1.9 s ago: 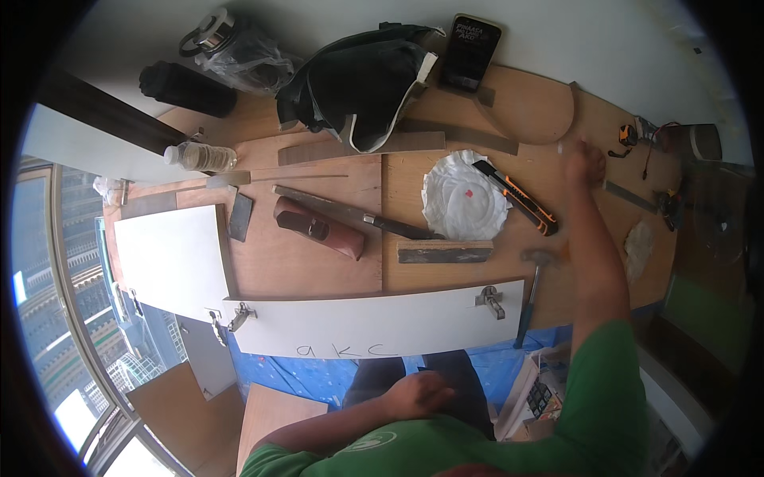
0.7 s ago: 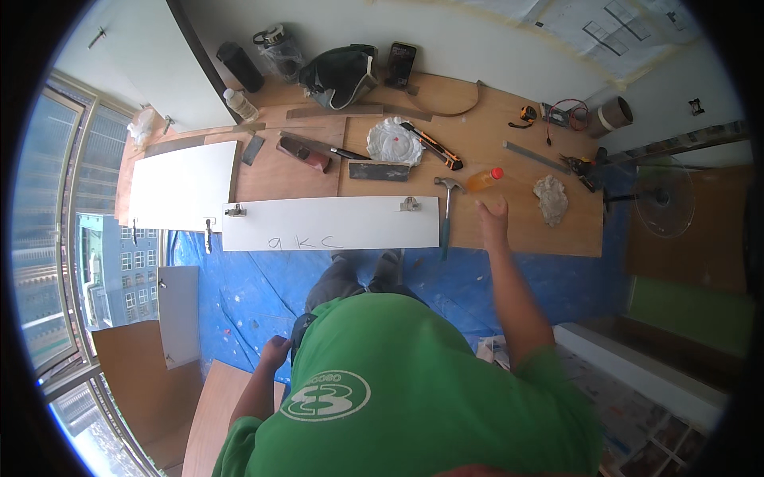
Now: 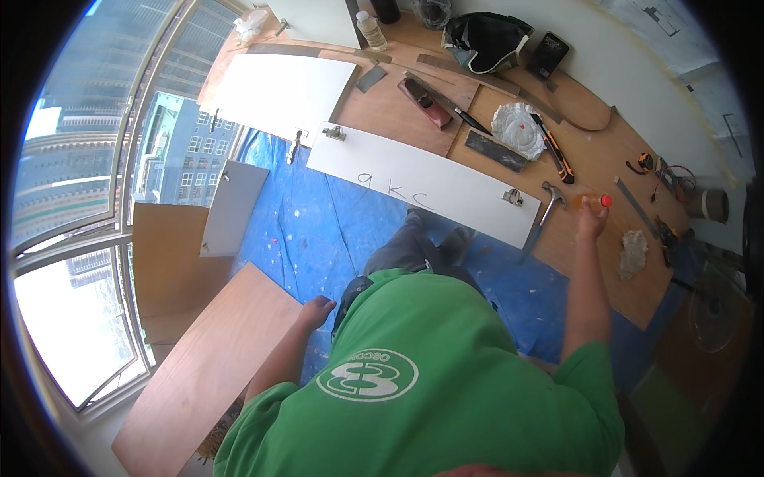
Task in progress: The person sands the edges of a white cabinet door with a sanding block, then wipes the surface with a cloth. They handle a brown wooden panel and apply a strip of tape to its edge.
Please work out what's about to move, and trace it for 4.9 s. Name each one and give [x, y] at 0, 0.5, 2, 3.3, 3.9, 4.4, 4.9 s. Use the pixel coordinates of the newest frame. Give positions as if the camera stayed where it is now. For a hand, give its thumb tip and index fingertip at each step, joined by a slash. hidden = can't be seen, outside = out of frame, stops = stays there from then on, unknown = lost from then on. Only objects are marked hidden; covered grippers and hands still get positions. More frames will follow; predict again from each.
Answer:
left hand: [333, 304]/[328, 305] [344, 278]/[339, 278] [324, 173]/[329, 179] [386, 210]/[369, 199] [415, 192]/[397, 192] [459, 213]/[461, 217] [447, 232]/[440, 246]
right hand: [583, 197]/[600, 198] [583, 200]/[600, 205] [563, 303]/[572, 295] [547, 303]/[554, 296] [537, 307]/[545, 302] [537, 309]/[545, 304] [535, 292]/[535, 302]

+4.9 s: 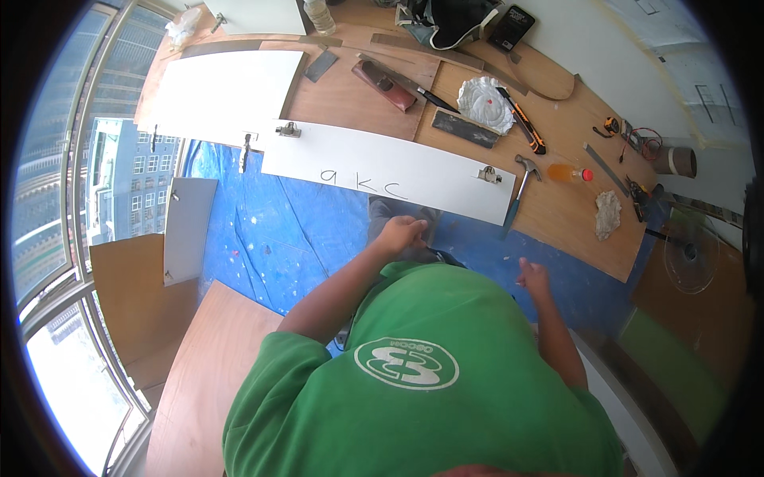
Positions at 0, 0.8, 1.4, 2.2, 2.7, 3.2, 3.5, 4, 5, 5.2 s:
wooden sanding block with dark sandpaper: [464, 129] [459, 132] [388, 256] [316, 216] [311, 187] [313, 187] [307, 183] [293, 183] [292, 179] [261, 178]
left hand: [425, 220]/[419, 236] [335, 249]/[331, 228] [353, 163]/[372, 147] [352, 155]/[373, 148] stops
right hand: [518, 265]/[519, 274] [475, 140]/[477, 127] [396, 252]/[395, 254] [314, 209]/[330, 211] [305, 183]/[324, 190] [316, 186]/[328, 185] [307, 180]/[322, 183] [290, 178]/[307, 182] [286, 178]/[305, 180] [256, 177]/[277, 182]

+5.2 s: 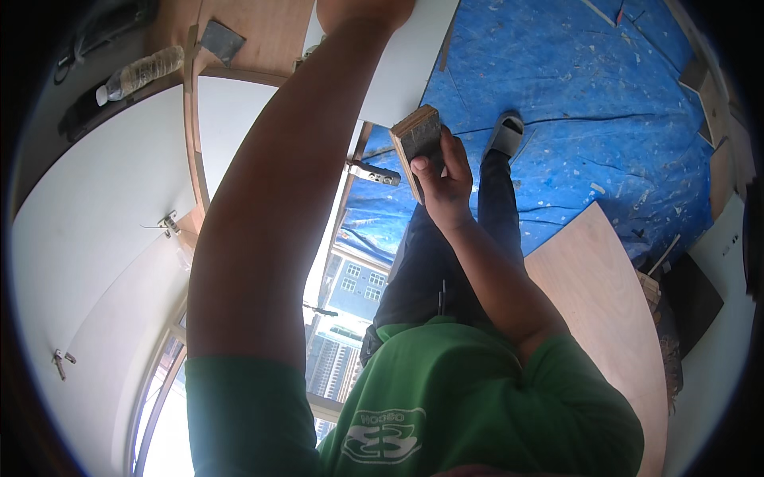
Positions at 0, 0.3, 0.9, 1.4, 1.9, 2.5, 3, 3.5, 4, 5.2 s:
wooden sanding block with dark sandpaper: [419, 149] [428, 120] [435, 82] [456, 25] [501, 167] [506, 177] [504, 186] [448, 115] [443, 56] outside
right hand: [415, 156]/[435, 119] [420, 127]/[440, 91] [420, 94]/[453, 59] [438, 34]/[466, 8] [496, 176]/[514, 148] [499, 182]/[517, 158] [495, 182]/[501, 157] [418, 145]/[455, 84] [408, 82]/[453, 24] [437, 25]/outside

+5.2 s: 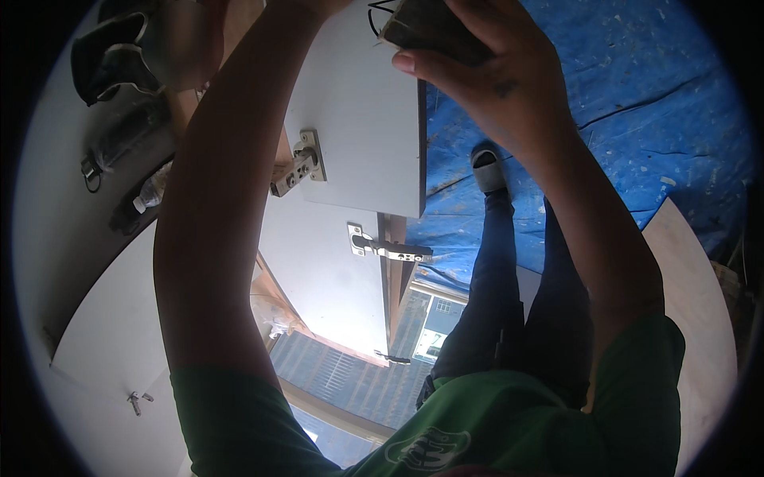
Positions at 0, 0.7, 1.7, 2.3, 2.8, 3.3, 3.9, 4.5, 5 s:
wooden sanding block with dark sandpaper: [432, 30] [430, 223] [459, 255] [463, 235] [450, 207] [472, 245] [482, 247] [550, 273] [569, 294]
right hand: [407, 82]/outside [408, 263]/[421, 182] [443, 295]/[447, 227] [450, 272]/[445, 211] [426, 205]/[428, 151] [419, 209]/[415, 202] [449, 209]/[447, 204] [546, 215]/[542, 217] [575, 223]/[567, 234]

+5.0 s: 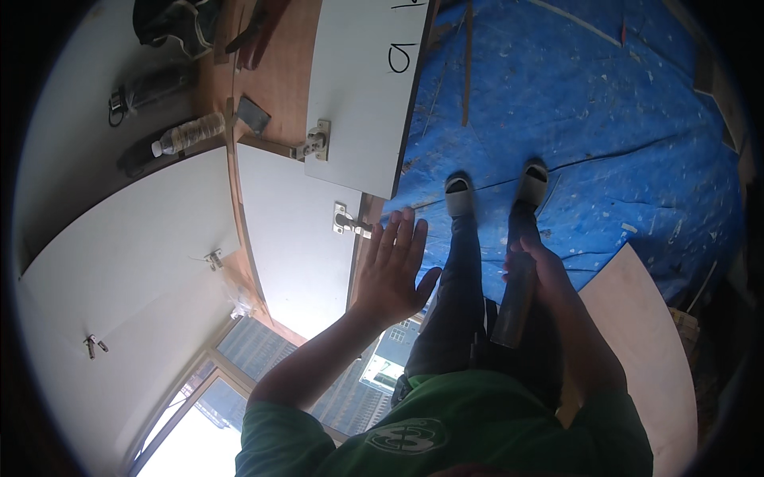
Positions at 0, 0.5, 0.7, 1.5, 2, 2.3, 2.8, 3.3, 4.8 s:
wooden sanding block with dark sandpaper: [514, 298] [519, 320] [525, 256] [354, 173] [354, 180] [357, 185] [371, 202] [350, 140] [582, 212]
left hand: [435, 269]/[418, 220] [446, 168]/[405, 116] [447, 172]/[409, 120] [380, 184]/[314, 145] [378, 185]/[314, 144] [376, 183]/[313, 145] [378, 183]/[313, 144] [381, 184]/[315, 144] outside
right hand: [524, 237]/[516, 247] [533, 274]/[516, 277] [547, 210]/[527, 202] [424, 121]/[424, 74] [419, 178]/[398, 133] [417, 181]/[398, 134] [414, 202]/[395, 165] [422, 108]/[417, 60] [569, 191]/[575, 168]

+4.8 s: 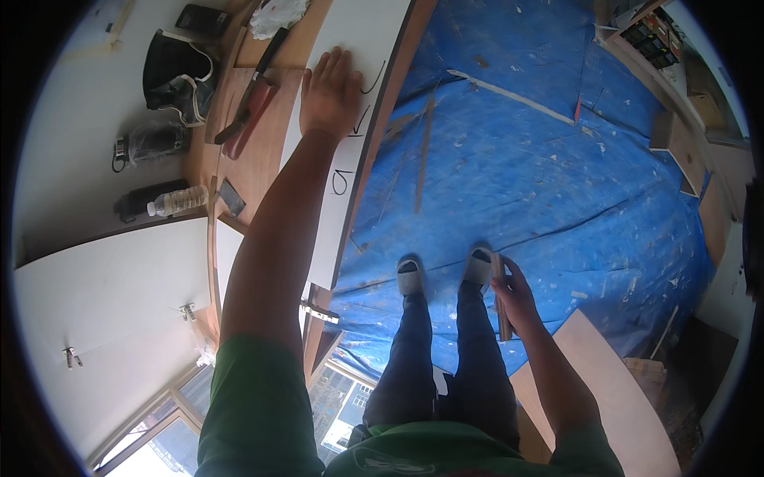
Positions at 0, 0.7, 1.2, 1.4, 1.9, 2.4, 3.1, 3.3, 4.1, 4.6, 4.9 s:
wooden sanding block with dark sandpaper: [501, 298] [363, 165] [366, 72] [367, 50] outside outside outside outside hidden hidden hidden
small gray sandpaper piece: [232, 197] [232, 197] [232, 197] [232, 197] [232, 197] [232, 197] [232, 197] [232, 197] [217, 209] [382, 307] [409, 212]
left hand: [356, 74]/[345, 52] [329, 72]/[340, 59] [325, 74]/[341, 59] [340, 75]/[347, 60] [360, 89]/[351, 71] [377, 100]/[356, 76] [382, 82]/[361, 64] [366, 78]/[345, 64] [217, 217]/[215, 209] [338, 298]/[317, 257] [291, 160]/[282, 129]
right hand: [493, 281]/[503, 257] [370, 202]/[364, 155] [402, 118]/[400, 72] [405, 95]/[404, 56] outside outside [513, 81]/[511, 77] [528, 154]/[512, 144] [441, 253]/[445, 227] [386, 310]/[376, 290] [410, 214]/[405, 187]

